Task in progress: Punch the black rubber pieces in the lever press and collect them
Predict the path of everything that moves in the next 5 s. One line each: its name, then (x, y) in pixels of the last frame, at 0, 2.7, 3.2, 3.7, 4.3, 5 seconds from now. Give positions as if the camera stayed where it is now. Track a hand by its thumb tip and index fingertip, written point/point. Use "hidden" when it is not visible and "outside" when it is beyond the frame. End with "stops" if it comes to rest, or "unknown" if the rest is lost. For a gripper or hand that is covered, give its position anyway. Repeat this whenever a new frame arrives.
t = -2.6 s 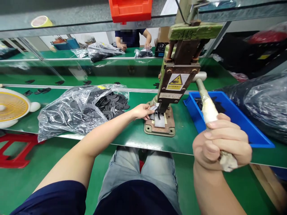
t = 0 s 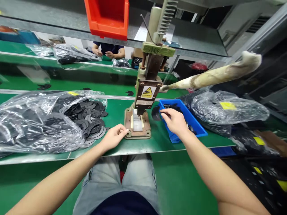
press lever with taped handle: (211, 77) (211, 77) (211, 77) (211, 77) (211, 77) (194, 101)
small black clip: hidden hidden (141, 145) (135, 152) (132, 132) (137, 118)
left hand: (129, 131)/(126, 134) (127, 135)/(125, 139) (133, 150)/(135, 140) (131, 157)/(135, 152) (133, 135)/(133, 130) (135, 119)/(137, 119)

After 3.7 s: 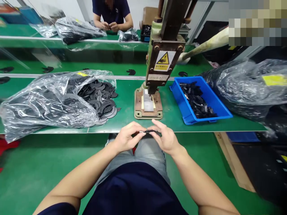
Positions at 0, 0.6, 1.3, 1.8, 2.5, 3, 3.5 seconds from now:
press lever with taped handle: (224, 38) (224, 38) (249, 55) (193, 87) stops
small black clip: (148, 131) (144, 113) (148, 98) (145, 96) hidden hidden hidden
black rubber crescent: hidden hidden hidden hidden (108, 79) (118, 81) (136, 95)
left hand: (144, 135)/(147, 131) (145, 115)/(144, 111) (147, 99)/(149, 100) (141, 98)/(143, 95) (109, 86)/(110, 80) (116, 84)/(117, 79) (137, 98)/(135, 98)
right hand: (152, 134)/(153, 119) (171, 115)/(172, 99) (278, 45)/(264, 52) (189, 112)/(190, 116) (192, 113)/(192, 118) stops

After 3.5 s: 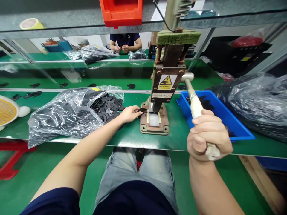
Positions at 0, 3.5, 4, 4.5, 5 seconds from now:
black rubber crescent: (141, 110) (152, 114) stops
dark gray rubber crescent: hidden (119, 124) (137, 116) (146, 110) (147, 111)
left hand: (142, 112)/(140, 112) (121, 127)/(118, 127) (140, 122)/(133, 122) (149, 111)/(144, 111) (151, 112)/(144, 111)

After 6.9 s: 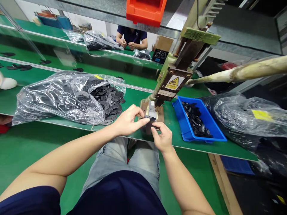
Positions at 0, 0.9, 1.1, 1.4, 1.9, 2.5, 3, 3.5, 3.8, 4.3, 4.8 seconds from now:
black rubber crescent: (151, 122) (175, 107) hidden hidden hidden hidden hidden hidden hidden hidden hidden
dark gray rubber crescent: (148, 127) (173, 109) hidden hidden hidden hidden hidden hidden hidden hidden hidden
small black clip: hidden hidden hidden hidden hidden hidden (197, 120) (155, 131) (155, 131) (154, 131) (149, 109)
left hand: (148, 121)/(143, 120) (146, 116)/(142, 119) (143, 122)/(140, 124) (142, 124)/(140, 126) (142, 123)/(140, 125) (143, 124)/(140, 125) (145, 121)/(143, 122) (154, 135)/(155, 129) (153, 135)/(154, 130) (154, 133)/(151, 134) (148, 110)/(147, 109)
right hand: (152, 129)/(151, 125) (180, 109)/(178, 107) (174, 98)/(174, 98) (190, 85)/(193, 85) (193, 102)/(196, 102) (190, 124)/(193, 122) (205, 119)/(200, 116) (161, 129)/(158, 129) (160, 129)/(157, 129) (156, 131)/(153, 130) (240, 99)/(240, 91)

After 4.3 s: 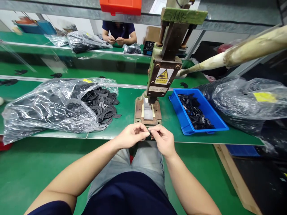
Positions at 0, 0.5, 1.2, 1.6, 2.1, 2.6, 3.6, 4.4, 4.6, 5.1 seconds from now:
press lever with taped handle: (231, 57) (231, 57) (190, 99) stops
small black clip: (149, 131) (143, 108) (148, 107) hidden hidden hidden hidden hidden hidden hidden
black rubber crescent: hidden hidden hidden hidden (117, 98) (134, 103) (147, 105) (149, 107) stops
left hand: (149, 134)/(146, 134) (142, 109)/(141, 108) (146, 108)/(149, 109) (117, 93)/(115, 90) (116, 96)/(117, 94) (133, 106)/(135, 100) (147, 106)/(143, 106) (149, 112)/(148, 109) (127, 102)/(127, 100) (117, 105)/(118, 99)
right hand: (151, 130)/(149, 130) (236, 85)/(235, 76) (189, 120)/(191, 124) (187, 123)/(187, 126) (187, 123)/(189, 126) (188, 124)/(188, 126) (187, 125)/(187, 126) (185, 124)/(188, 126) stops

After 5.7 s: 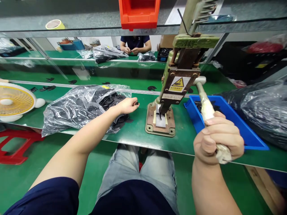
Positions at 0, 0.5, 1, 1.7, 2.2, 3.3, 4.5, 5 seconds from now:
press lever with taped handle: (208, 110) (208, 111) (208, 111) (211, 111) (270, 62) (270, 62) hidden hidden
black rubber crescent: (160, 115) (160, 115) (160, 115) (160, 115) (151, 124) (157, 138) (112, 123) hidden
dark gray rubber crescent: (136, 104) (152, 112) (154, 112) (154, 113) (147, 120) (152, 132) (127, 122) hidden
left hand: (139, 107)/(136, 107) (156, 112)/(150, 110) (158, 113)/(152, 113) (158, 114)/(153, 114) (153, 120)/(145, 120) (160, 133)/(150, 132) (125, 121)/(127, 119) (55, 89)/(51, 86)
right hand: (205, 137)/(208, 141) (205, 137)/(207, 139) (206, 138)/(208, 140) (217, 135)/(214, 135) (178, 120)/(183, 111) (158, 137)/(158, 132) (155, 140)/(155, 133) unknown

